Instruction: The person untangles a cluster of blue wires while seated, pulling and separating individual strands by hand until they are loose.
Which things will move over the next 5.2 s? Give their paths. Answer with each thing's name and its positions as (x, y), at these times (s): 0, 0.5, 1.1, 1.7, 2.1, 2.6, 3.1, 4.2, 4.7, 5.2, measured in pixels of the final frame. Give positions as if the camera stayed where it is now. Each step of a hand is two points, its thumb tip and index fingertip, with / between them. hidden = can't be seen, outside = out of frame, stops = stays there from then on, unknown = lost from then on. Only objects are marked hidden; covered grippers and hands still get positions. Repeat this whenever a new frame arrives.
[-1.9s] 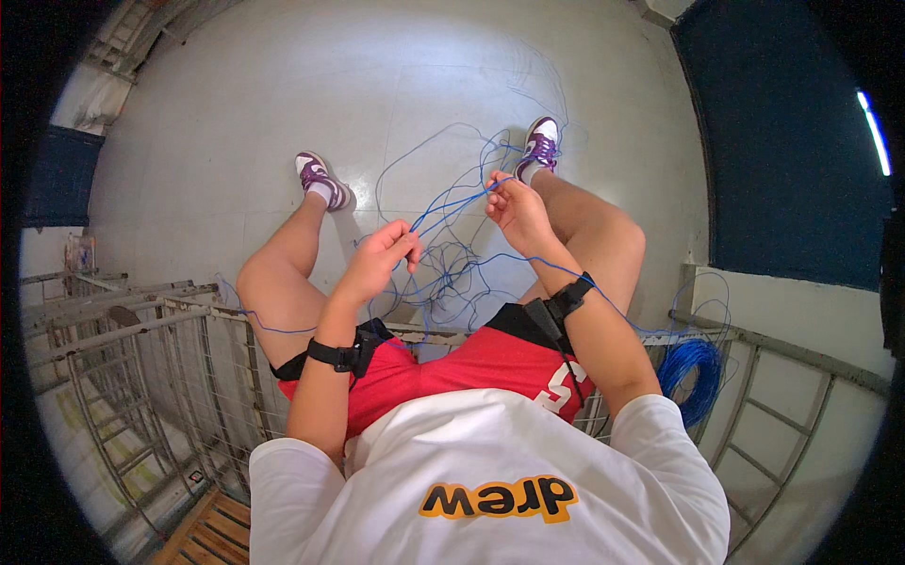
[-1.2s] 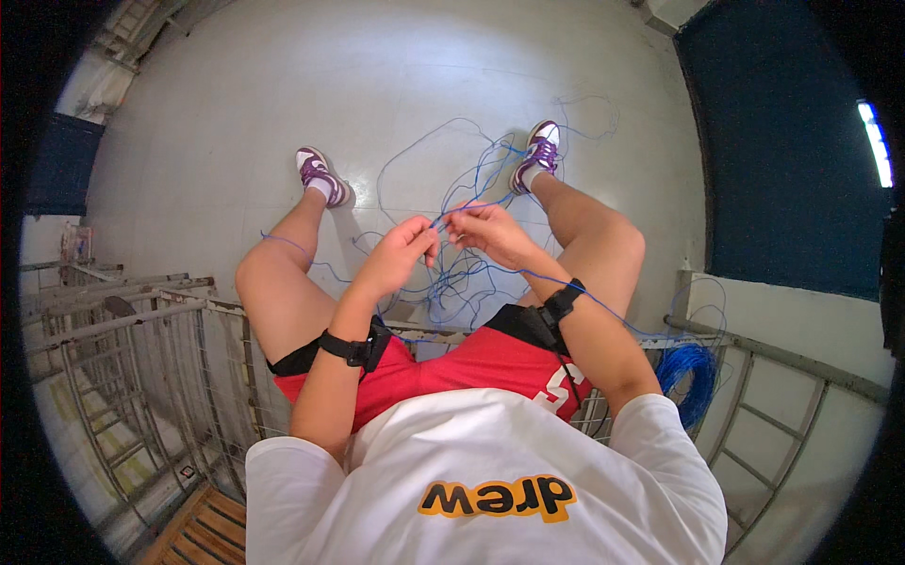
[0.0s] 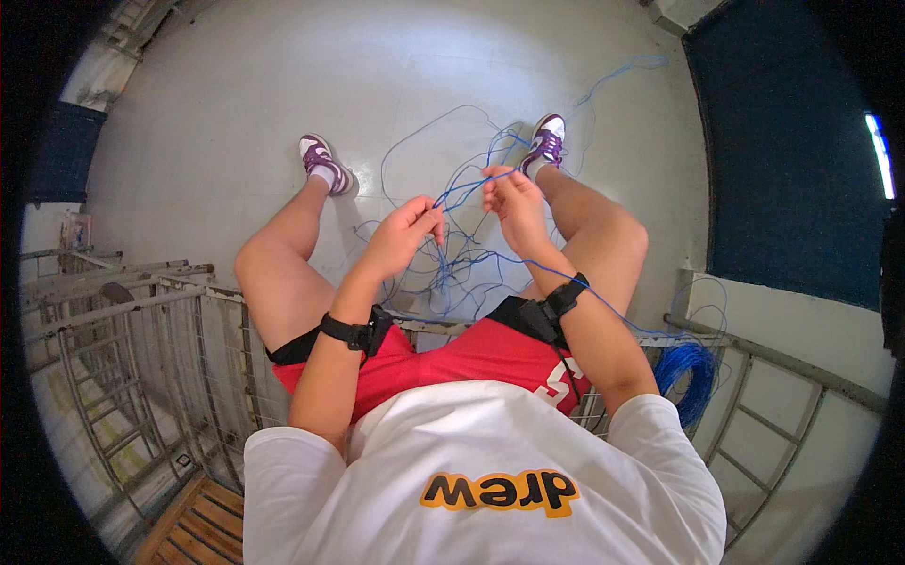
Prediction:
tangled blue wire: (455, 233) (459, 233) (458, 240) (460, 234) (460, 237) (459, 237) (457, 227) (441, 213) (441, 190) (425, 202)
left hand: (441, 210)/(441, 223) (441, 216)/(437, 230) (436, 216)/(438, 229) (436, 207)/(439, 218) (445, 216)/(447, 228) (439, 217)/(440, 228) (408, 225)/(412, 234) (403, 111)/(409, 121) (319, 69)/(327, 70) (257, 132)/(265, 138)
right hand: (489, 177)/(478, 174) (506, 164)/(495, 166) (459, 210)/(447, 208) (478, 185)/(465, 192) (488, 175)/(474, 176) (481, 182)/(465, 189) (489, 207)/(491, 204) (646, 164)/(637, 158) (647, 166)/(637, 160) (670, 178)/(653, 189)

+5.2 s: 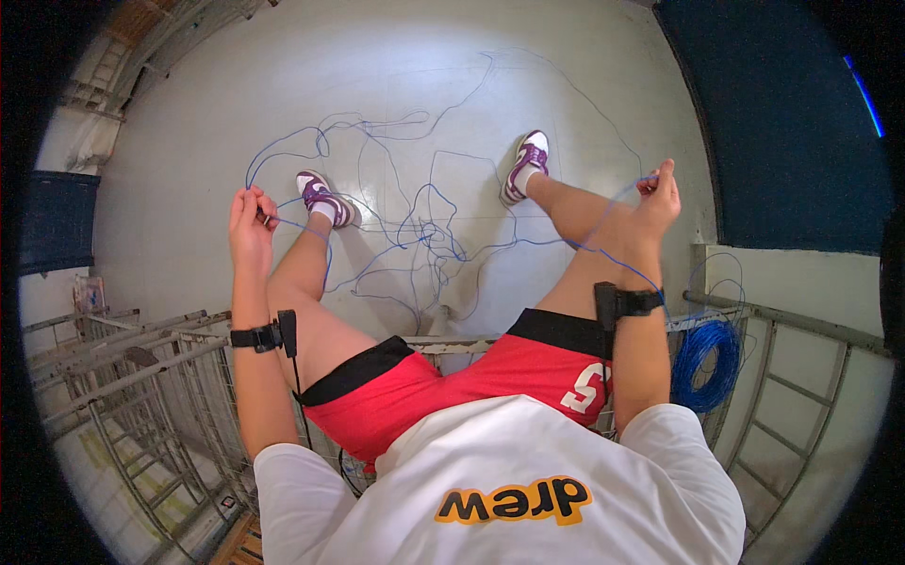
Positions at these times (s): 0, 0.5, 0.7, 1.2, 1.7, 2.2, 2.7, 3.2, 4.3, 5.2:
tangled blue wire: (427, 230) (431, 253) (429, 264) (443, 288) (501, 267) (428, 247) (380, 280) (420, 252) (457, 251) (453, 276)
left hand: (249, 186)/(259, 190) (252, 252)/(265, 253) (290, 306)/(299, 308) (394, 344)/(406, 333) (306, 114)/(328, 119) (197, 92)/(208, 87) (77, 232)/(95, 202) (282, 209)/(296, 191) (200, 267)/(210, 260) (203, 233)/(209, 221)
right hand: (670, 161)/(654, 175) (653, 220)/(658, 201) (557, 236)/(544, 235) (436, 256)/(420, 232) (444, 325)/(431, 308) (430, 327)/(416, 286) (494, 202)/(434, 192) (377, 180)/(369, 178) (611, 90)/(606, 100) (744, 93)/(715, 72)

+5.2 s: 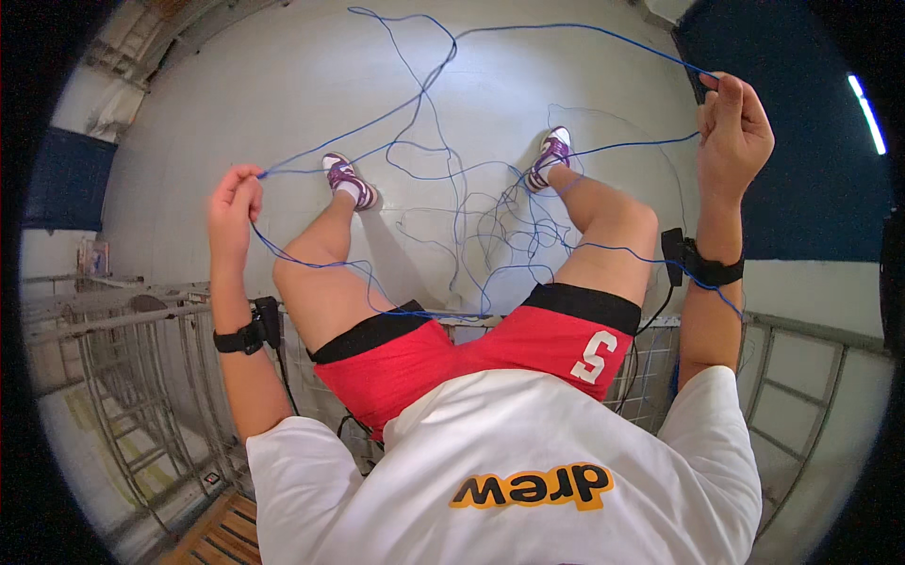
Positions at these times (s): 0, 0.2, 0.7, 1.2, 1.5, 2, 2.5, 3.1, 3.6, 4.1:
tangled blue wire: (495, 212) (509, 203) (557, 210) (509, 210) (514, 207) (498, 186) (490, 188) (498, 191) (502, 199) (497, 212)
left hand: (247, 172)/(254, 163) (318, 231)/(324, 214) (400, 226)/(397, 227) (199, 147)/(214, 149) (151, 166)/(166, 164) (102, 209)/(111, 217) (76, 245)/(81, 269) (154, 219)/(174, 214) (268, 345)/(257, 343) (206, 363)/(240, 339)
right hand: (724, 81)/(704, 68) (738, 99)/(708, 80) (725, 213)/(704, 184) (541, 357)/(517, 342) (493, 386)/(471, 382) (514, 192)/(505, 171) (483, 195)/(477, 165) (495, 166)/(495, 165) (506, 157)/(507, 153) (509, 150)/(509, 146)

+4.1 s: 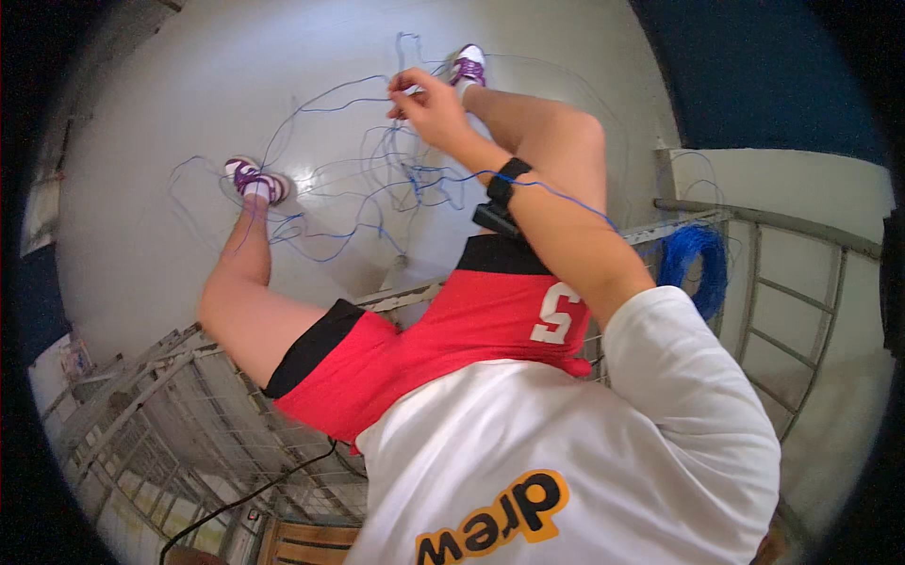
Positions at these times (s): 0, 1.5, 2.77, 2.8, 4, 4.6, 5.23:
left hand: (153, 504)/(166, 463) (168, 489)/(178, 435) (173, 494)/(182, 435) (172, 491)/(181, 432) (174, 483)/(184, 420) (169, 484)/(181, 417) (278, 182)/(277, 163)
right hand: (391, 94)/(391, 88) (398, 90)/(393, 83) (394, 89)/(389, 83) (395, 89)/(390, 83) (396, 90)/(391, 86) (396, 89)/(393, 85) (389, 108)/(385, 107)

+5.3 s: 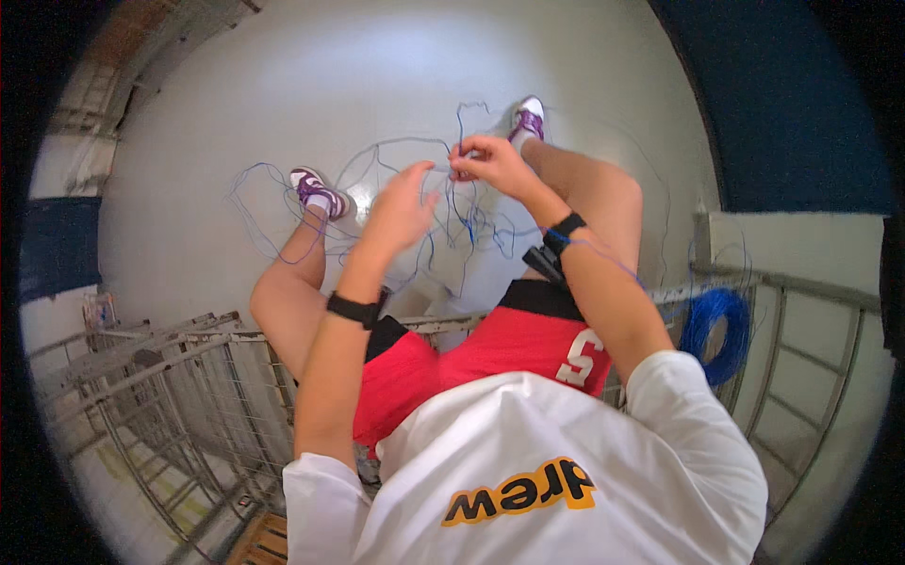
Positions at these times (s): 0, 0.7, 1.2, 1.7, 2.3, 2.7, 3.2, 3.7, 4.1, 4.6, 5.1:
tangled blue wire: (455, 212) (454, 207) (462, 212) (474, 214) (465, 214) (472, 208) (460, 220) (465, 206) (460, 218) (452, 219) (435, 212)
left hand: (433, 183)/(428, 166) (403, 233)/(402, 237) (443, 196)/(453, 198) (448, 190)/(453, 206) (443, 210)/(451, 198) (425, 258)/(413, 275) (449, 196)/(454, 209) (313, 223)/(312, 230) (400, 185)/(405, 172) (371, 142)/(386, 157) (156, 403)/(156, 377)
right hand: (456, 158)/(454, 156) (452, 145)/(447, 171) (443, 181)/(446, 192) (472, 147)/(460, 151) (459, 156)/(453, 166) (535, 104)/(518, 108) (460, 142)/(456, 165) (562, 102)/(545, 106) (454, 169)/(454, 175) (487, 154)/(479, 138) (600, 96)/(596, 91)

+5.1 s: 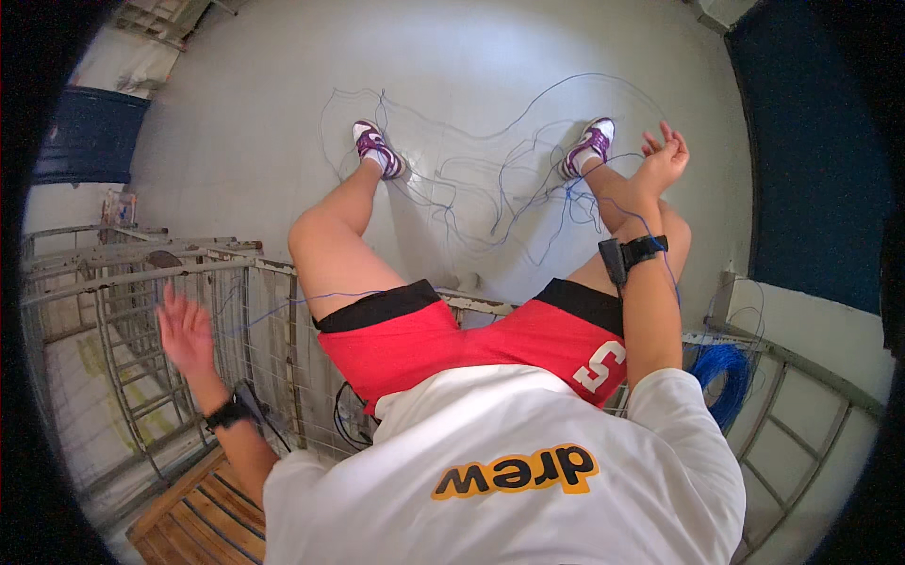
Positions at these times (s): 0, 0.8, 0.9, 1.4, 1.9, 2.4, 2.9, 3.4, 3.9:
tangled blue wire: (509, 191) (501, 194) (498, 195) (503, 190) (499, 191) (506, 196) (502, 176) (515, 179) (482, 166)
left hand: (160, 305)/(168, 280) (285, 390)/(289, 406) (295, 335)/(296, 348) (400, 291)/(397, 290) (254, 375)/(259, 384) (264, 271)/(265, 272) (371, 163)/(360, 175) (376, 158)/(382, 156) (380, 150)/(387, 148)
right hand: (670, 134)/(668, 128) (685, 144)/(687, 136) (683, 141)/(685, 133) (691, 153)/(692, 145) (697, 151)/(698, 143) (698, 151)/(699, 145) (711, 165)/(710, 156) (690, 143)/(693, 138) (510, 161)/(505, 160)

